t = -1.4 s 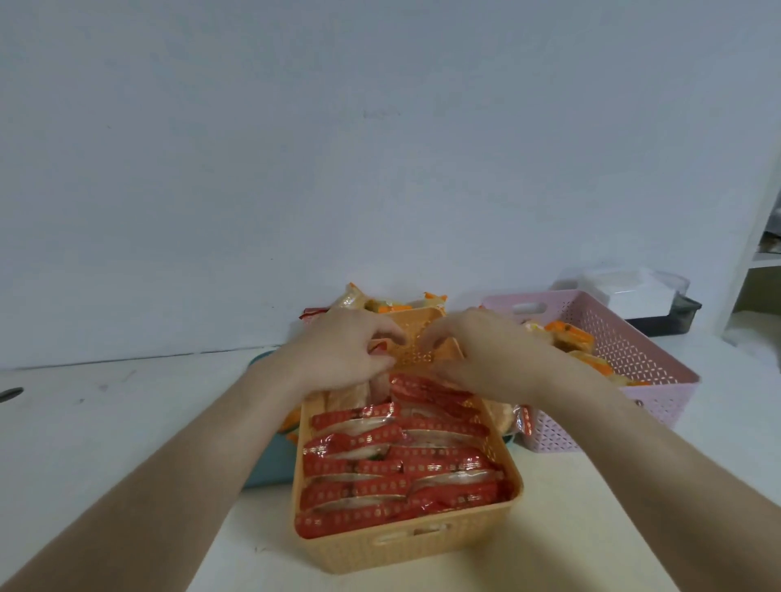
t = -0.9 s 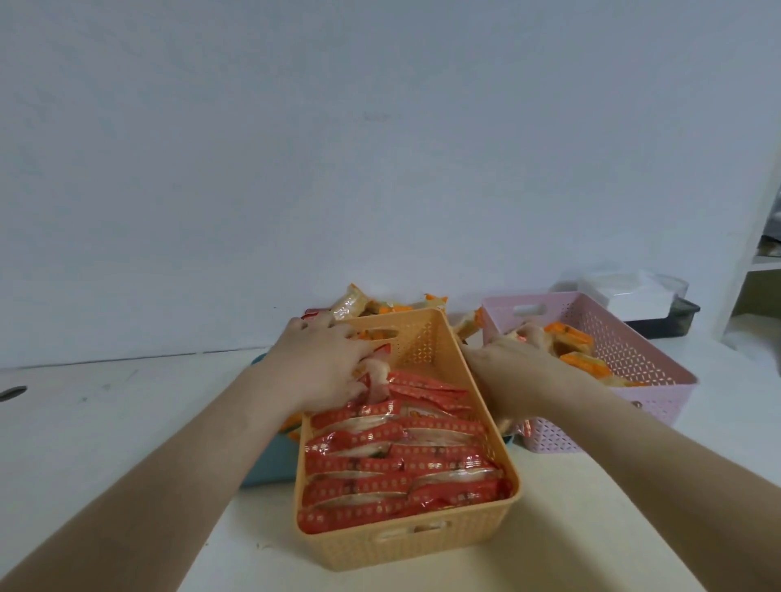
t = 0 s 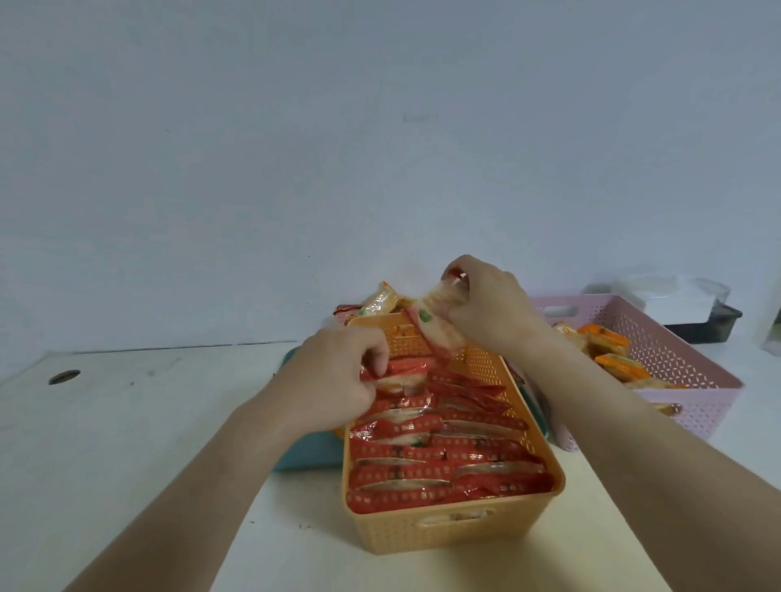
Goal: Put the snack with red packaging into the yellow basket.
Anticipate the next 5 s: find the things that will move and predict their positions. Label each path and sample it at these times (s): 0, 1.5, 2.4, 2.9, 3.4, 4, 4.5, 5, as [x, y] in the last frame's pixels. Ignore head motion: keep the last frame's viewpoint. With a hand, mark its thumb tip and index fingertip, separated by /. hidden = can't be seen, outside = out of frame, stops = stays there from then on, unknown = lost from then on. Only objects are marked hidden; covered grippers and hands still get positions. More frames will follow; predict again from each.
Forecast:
red-wrapped rice cracker pack: [398, 378] [396, 384] [397, 412] [375, 408] stops
red-wrapped rice cracker pack: [437, 317] [416, 371] [411, 398] [376, 395] stops
red-wrapped rice cracker pack: hidden hidden hidden [303, 390] [316, 381] [307, 309] [331, 290] [388, 359]
red-wrapped rice cracker pack: hidden hidden hidden [505, 378] [487, 328] [467, 275] [372, 366] [395, 385]
left hand: [369, 383]/[387, 375] [402, 344]/[394, 332] [422, 375]/[409, 387] [328, 311]/[344, 310] [342, 395]/[344, 367] [311, 295]/[300, 288] [325, 271]/[301, 270] [399, 361]/[388, 347]
right hand: [437, 299]/[443, 274] [403, 367]/[388, 359] [428, 390]/[423, 397] [469, 303]/[453, 306] [486, 386]/[474, 371] [480, 262]/[458, 219] [369, 353]/[361, 342] [415, 336]/[409, 335]

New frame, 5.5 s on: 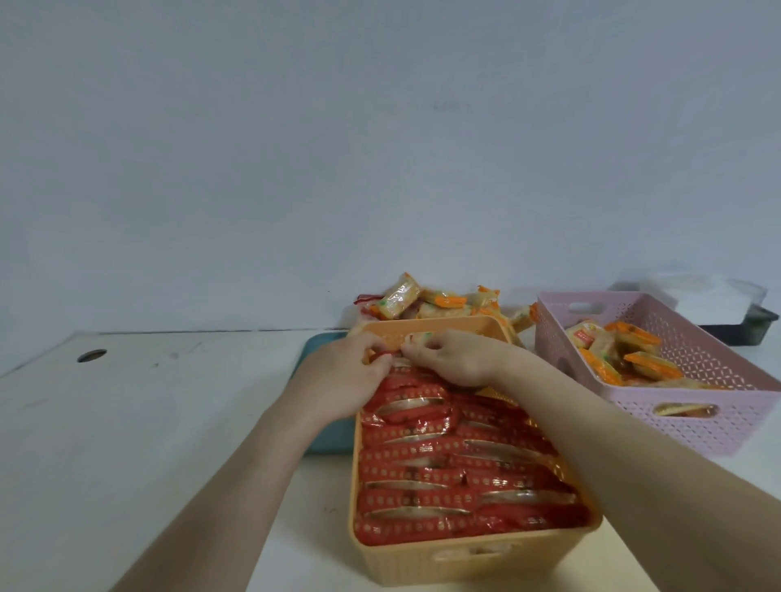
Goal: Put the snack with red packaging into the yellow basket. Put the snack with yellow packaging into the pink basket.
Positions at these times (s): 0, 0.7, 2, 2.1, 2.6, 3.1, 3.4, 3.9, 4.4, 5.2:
yellow plastic basket: [466, 455] [418, 440] [208, 432] stops
pink plastic basket: [653, 372] [653, 372] [653, 372] [653, 372] [653, 372] [653, 372] [653, 372] [662, 379] [637, 342] [523, 416]
red-wrapped rice cracker pack: [397, 360] [375, 355] hidden hidden hidden hidden hidden hidden hidden hidden
red-wrapped rice cracker pack: [403, 375] [373, 372] hidden hidden hidden hidden hidden hidden hidden hidden
yellow-orange snack pack: hidden hidden [423, 351] [423, 351] [453, 347] [620, 317] [645, 344] [636, 376] [590, 379] [506, 456]
yellow-orange snack pack: hidden hidden [452, 392] [452, 392] [490, 415] [667, 339] [681, 353] [698, 364] [728, 377] [572, 440]
left hand: [395, 349]/[394, 342] [325, 391]/[336, 403] [430, 382]/[405, 343] [425, 377]/[393, 349] [456, 369]/[441, 371] [623, 315]/[612, 301] [647, 326]/[646, 307] [636, 422]/[659, 343] [556, 430]/[605, 394] [525, 447]/[509, 456]
right hand: [396, 344]/[416, 373] [486, 373]/[472, 395] [457, 391]/[491, 340] [451, 381]/[488, 335] [466, 407]/[464, 378] [659, 332]/[648, 297] [659, 359]/[660, 329] [684, 374]/[643, 342] [674, 364]/[680, 317] [546, 428]/[506, 378]

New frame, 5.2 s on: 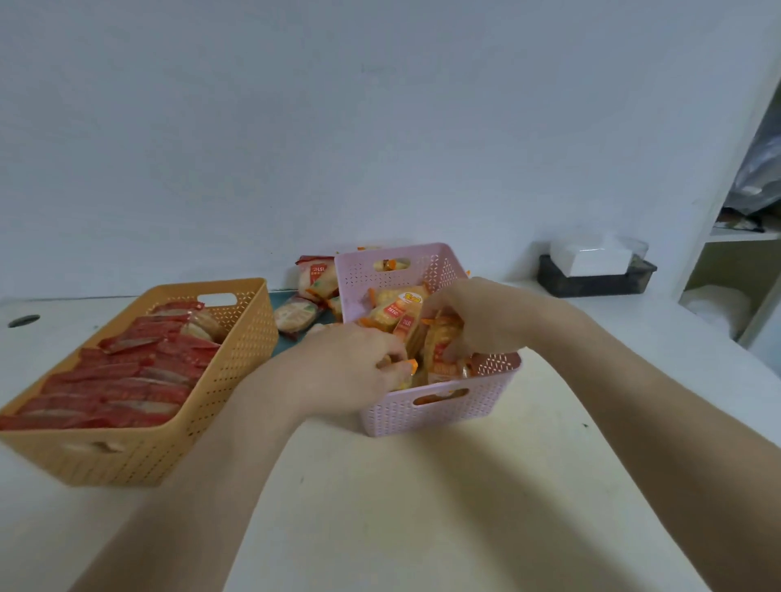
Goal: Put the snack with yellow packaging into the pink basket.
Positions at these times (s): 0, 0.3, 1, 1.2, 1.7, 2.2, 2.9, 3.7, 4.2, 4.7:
yellow-orange snack pack: [400, 370] [394, 370] hidden hidden hidden hidden [386, 380] stops
yellow-orange snack pack: [443, 348] [432, 342] [438, 373] stops
yellow-orange snack pack: hidden hidden hidden hidden hidden [479, 346] [491, 367] stops
yellow-orange snack pack: hidden hidden hidden hidden hidden hidden [407, 339] [376, 360] hidden hidden
yellow-orange snack pack: hidden hidden hidden hidden hidden hidden hidden [427, 311] [395, 334] [431, 345]
left hand: [415, 362]/[407, 372] [405, 355]/[403, 360] [453, 396]/[418, 362] [448, 397]/[409, 385] [455, 392]/[413, 386] [449, 369]/[421, 386] [417, 319]/[401, 351] [384, 370]/[378, 352] [390, 306]/[389, 313] [445, 359]/[420, 352]
right hand: [440, 350]/[412, 313] [457, 333]/[419, 313] [425, 346]/[423, 364] [451, 355]/[441, 361] [453, 369]/[435, 362] [479, 345]/[451, 336] [463, 299]/[430, 289] [430, 302]/[421, 292] [444, 343]/[421, 334] [430, 354]/[418, 339]

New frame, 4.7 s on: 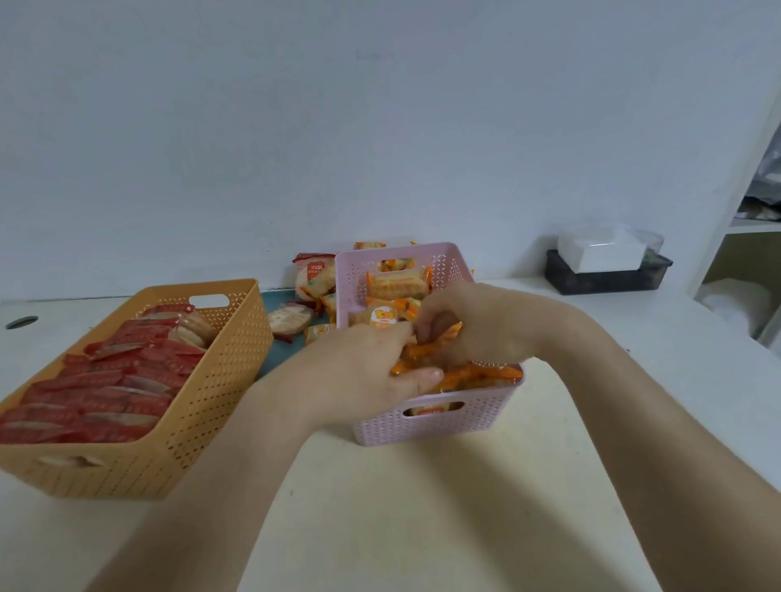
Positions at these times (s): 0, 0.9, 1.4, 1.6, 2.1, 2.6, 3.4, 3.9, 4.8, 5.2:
yellow-orange snack pack: [427, 350] [434, 365] stops
yellow-orange snack pack: hidden [464, 311] [466, 337] [467, 342] [477, 350] stops
yellow-orange snack pack: hidden hidden [416, 316] [426, 331] [415, 327] [419, 327] [429, 342] [419, 335] stops
yellow-orange snack pack: hidden hidden hidden hidden hidden [385, 296] [390, 312] [382, 328] [381, 357] [377, 357]
left hand: [440, 367]/[415, 359] [434, 352]/[423, 342] [390, 278]/[420, 286] [421, 331]/[422, 332] [400, 318]/[415, 313] [367, 289]/[387, 278] [388, 290]/[403, 293] [388, 332]/[395, 304] [394, 318]/[409, 323] [394, 307]/[386, 305]
right hand: [426, 360]/[413, 344] [462, 275]/[465, 289] [473, 329]/[461, 339] [465, 334]/[458, 336] [454, 336]/[443, 333] [432, 335]/[431, 313] [418, 320]/[415, 326] [424, 322]/[423, 333] [425, 320]/[420, 326] [412, 296]/[415, 279]

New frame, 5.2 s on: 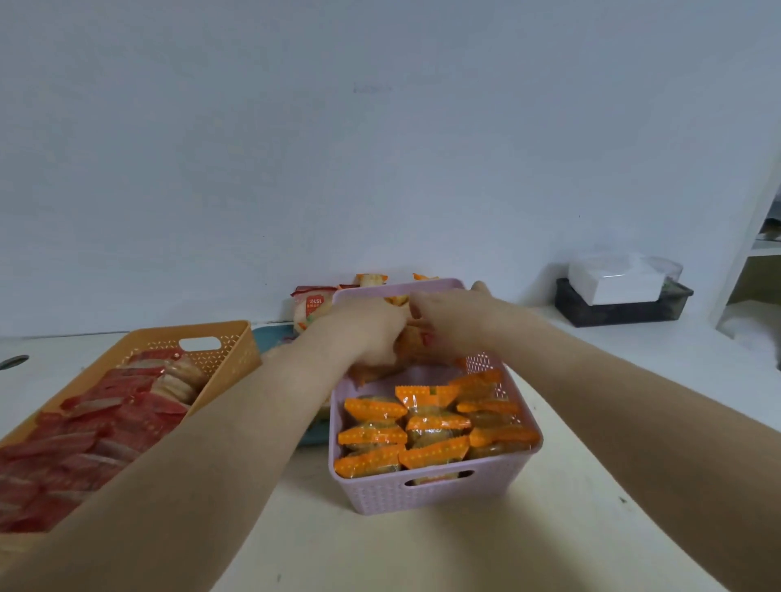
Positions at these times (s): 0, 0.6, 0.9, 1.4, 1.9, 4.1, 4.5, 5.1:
yellow-orange snack pack: [397, 326] [394, 323] [381, 349] [376, 370] hidden [375, 387] stops
yellow-orange snack pack: [417, 332] [420, 314] [429, 334] [417, 371] [424, 374] [432, 379] stops
left hand: [395, 350]/[386, 349] [393, 341]/[410, 295] [406, 353]/[384, 315] [406, 373]/[392, 376] [443, 380]/[424, 373] [319, 256]/[340, 241] unknown
right hand: [414, 337]/[418, 318] [407, 330]/[422, 299] [409, 319]/[427, 310] [415, 355]/[425, 377] [433, 362]/[406, 358] [497, 258]/[481, 247] [453, 327]/[440, 287] [423, 298]/[419, 283]

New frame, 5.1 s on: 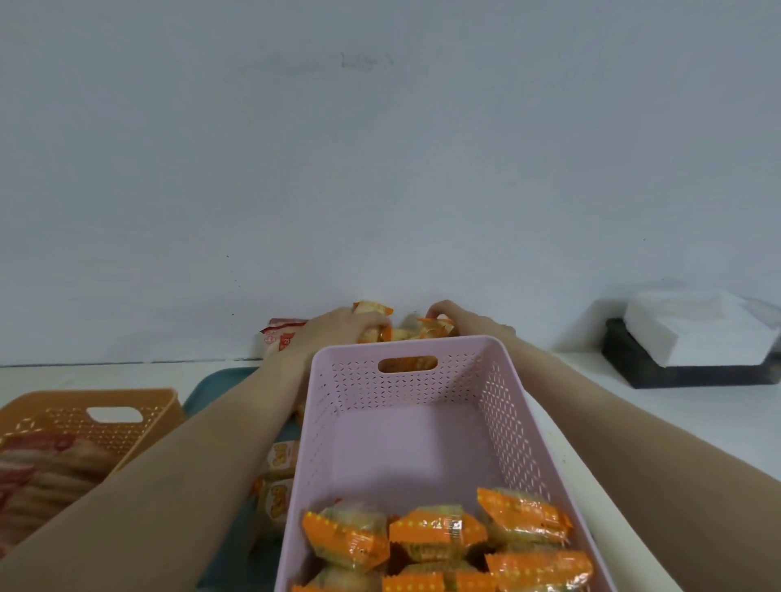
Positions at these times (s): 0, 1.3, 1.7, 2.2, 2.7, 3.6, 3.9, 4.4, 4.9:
yellow-orange snack pack: [371, 320] [342, 300] [401, 467] [369, 463] [347, 429] [410, 448] [394, 454] [373, 462] [356, 468]
yellow-orange snack pack: [430, 327] [477, 293] [455, 362] [425, 435] [443, 407] [491, 413] [462, 477] [448, 489] [422, 452]
left hand: [381, 358]/[391, 328] [267, 256]/[285, 259] [426, 389]/[396, 362] [376, 418]/[383, 410] [338, 408]/[377, 371] [436, 460]/[447, 437] [470, 511]/[442, 471] [454, 522]/[447, 442] [286, 423]/[298, 372]
right hand: [432, 343]/[426, 321] [439, 254]/[454, 247] [418, 317]/[450, 330] [390, 408]/[406, 408] [412, 380]/[438, 358] [491, 415]/[449, 393] [481, 457]/[463, 452] [462, 505]/[459, 458] [543, 376]/[545, 341]

